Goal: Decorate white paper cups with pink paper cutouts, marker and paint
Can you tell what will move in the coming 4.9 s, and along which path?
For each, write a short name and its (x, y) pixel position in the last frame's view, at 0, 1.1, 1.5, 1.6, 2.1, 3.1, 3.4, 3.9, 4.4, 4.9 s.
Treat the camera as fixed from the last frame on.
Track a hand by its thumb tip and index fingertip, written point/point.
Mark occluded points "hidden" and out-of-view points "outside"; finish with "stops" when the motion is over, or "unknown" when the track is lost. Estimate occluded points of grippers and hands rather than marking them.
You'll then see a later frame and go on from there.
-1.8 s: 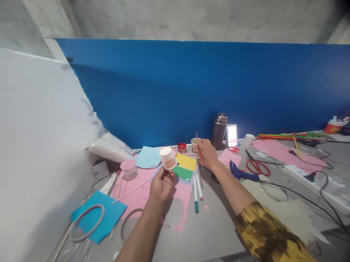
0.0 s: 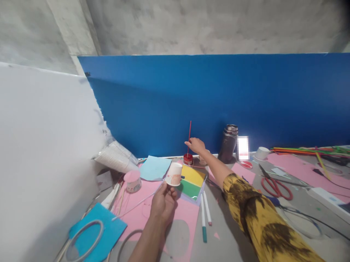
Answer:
white paper cup: (174, 174) (178, 172) (187, 177) (191, 172) (196, 174) stops
pink sheet with round hole: (184, 227) (184, 227) (184, 227) (184, 227) (184, 227) (181, 236) (189, 232) (183, 239) stops
pink paper circle: (151, 210) (151, 210) (151, 210) (151, 210) (151, 210) (151, 210) (151, 210) (153, 206) (154, 204) (189, 219)
white marker with teal cap: (203, 219) (203, 219) (203, 219) (203, 219) (203, 219) (210, 207) (217, 212) (212, 204) stops
white marker with red end: (207, 208) (207, 208) (207, 208) (207, 208) (207, 208) (212, 200) (218, 200) stops
left hand: (167, 182)/(167, 181) (171, 182)/(172, 181) (179, 182)/(179, 184) (175, 183)/(177, 184) (165, 183)/(166, 183) outside outside (150, 225)/(149, 226) (154, 213)/(149, 208) (190, 232)/(183, 212)
right hand: (186, 143)/(189, 145) (189, 145)/(190, 147) (187, 175)/(185, 168) (190, 171)/(189, 164) (194, 172)/(196, 168) (212, 231)/(211, 232) (225, 221)/(222, 220) (202, 220)/(201, 224) (199, 223)/(198, 228) (201, 219)/(199, 213)

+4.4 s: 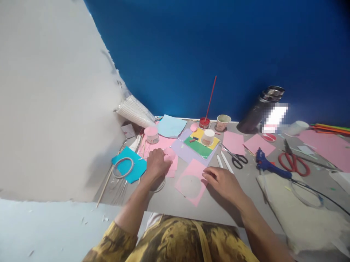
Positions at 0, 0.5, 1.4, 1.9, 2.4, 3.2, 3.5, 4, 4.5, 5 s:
pink sheet with round hole: (192, 183) (192, 183) (191, 178) (279, 144) (297, 148) stops
pink paper circle: (168, 154) (198, 171) (167, 155) (168, 154) (170, 157) (174, 162) (174, 160) (196, 177) (193, 174) (192, 175)
pink rectangular paper sheet: (234, 143) (234, 143) (234, 143) (234, 143) (234, 143) (238, 134) (233, 147) (202, 173) (202, 173) (193, 174)
left hand: (169, 160)/(164, 156) (198, 179)/(193, 164) (169, 159)/(166, 151) (170, 158)/(167, 151) unknown
right hand: (206, 174)/(204, 176) (208, 172)/(206, 167) (207, 173)/(206, 174) (300, 153)/(301, 163) (267, 143)/(269, 140) (243, 125)/(246, 122) (248, 144)/(250, 151) (221, 172)/(219, 167) (211, 179)/(207, 176) (203, 175)/(196, 168)

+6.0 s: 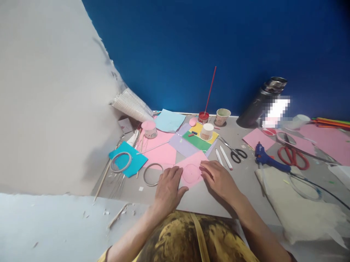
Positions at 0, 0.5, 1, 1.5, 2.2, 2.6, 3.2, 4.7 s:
white marker with teal cap: (219, 159) (219, 159) (219, 159) (219, 159) (219, 159) (219, 159) (219, 159) (199, 152)
white marker with red end: (226, 157) (226, 157) (226, 157) (226, 157) (226, 157) (225, 154) (226, 148) hidden
left hand: (184, 187)/(183, 170) (183, 180)/(186, 171) (190, 190)/(190, 176) (191, 189)/(191, 175) (190, 175)/(192, 168) (190, 175)/(193, 168) (190, 176)/(194, 170) (202, 183)/(196, 169)
right hand: (203, 172)/(198, 168) (207, 176)/(203, 172) (208, 175)/(203, 172) (208, 176)/(203, 172) (205, 172)/(200, 173) (227, 162)/(228, 160) (223, 157)/(219, 148) (198, 152)/(198, 153)

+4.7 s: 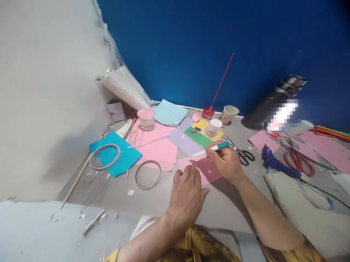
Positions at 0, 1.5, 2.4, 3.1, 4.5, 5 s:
pink paper circle: (197, 172) (194, 168) (195, 166) (194, 164) (199, 167) (200, 169)
white marker with teal cap: (211, 149) (209, 151) (206, 150) (213, 150) (226, 168) (227, 176)
left hand: (206, 187)/(199, 170) (205, 186)/(199, 170) (204, 186)/(199, 170) (204, 186)/(199, 170) (195, 177)/(196, 179) (194, 173)/(195, 177)
right hand: (207, 149)/(206, 151) (206, 150)/(206, 154) (202, 151)/(202, 155) (207, 150)/(207, 154) (218, 166)/(218, 171) (219, 173)/(219, 179)

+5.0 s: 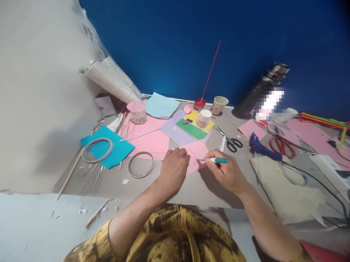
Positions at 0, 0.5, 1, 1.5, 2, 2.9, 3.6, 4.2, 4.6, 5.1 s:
white marker with teal cap: (213, 160) (211, 169) (208, 172) (210, 168) (227, 150) (190, 149) (194, 148) (200, 144) (194, 150) (194, 149)
left hand: (185, 161)/(187, 165) (185, 161)/(187, 165) (185, 162)/(186, 165) (185, 162)/(186, 166) (198, 170)/(190, 165) (212, 184)/(193, 165) (211, 184)/(192, 160) stops
right hand: (207, 159)/(207, 164) (205, 167)/(204, 172) (202, 170)/(201, 177) (205, 164)/(205, 171) (218, 149)/(217, 152) (185, 148)/(187, 152) (190, 148)/(190, 150) (195, 142)/(197, 144) (190, 150)/(191, 153) (189, 149)/(191, 152)

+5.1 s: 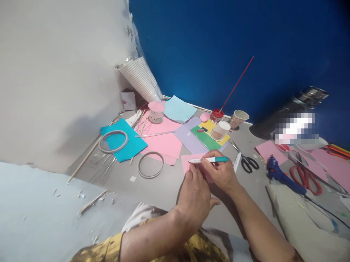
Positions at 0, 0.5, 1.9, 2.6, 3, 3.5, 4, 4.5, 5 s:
white marker with teal cap: (208, 160) (208, 161) (221, 153) (216, 179) (206, 171) (208, 171) (208, 172) (209, 174) (211, 177)
left hand: (217, 200)/(201, 171) (217, 200)/(202, 170) (212, 191)/(201, 168) (197, 162)/(200, 164) stops
right hand: (203, 159)/(204, 162) (205, 158)/(206, 161) (215, 150)/(218, 154) (208, 175)/(208, 176) (197, 167)/(198, 169) (199, 166)/(200, 170) (200, 168)/(200, 171) (200, 170)/(201, 174) (202, 173)/(204, 179)

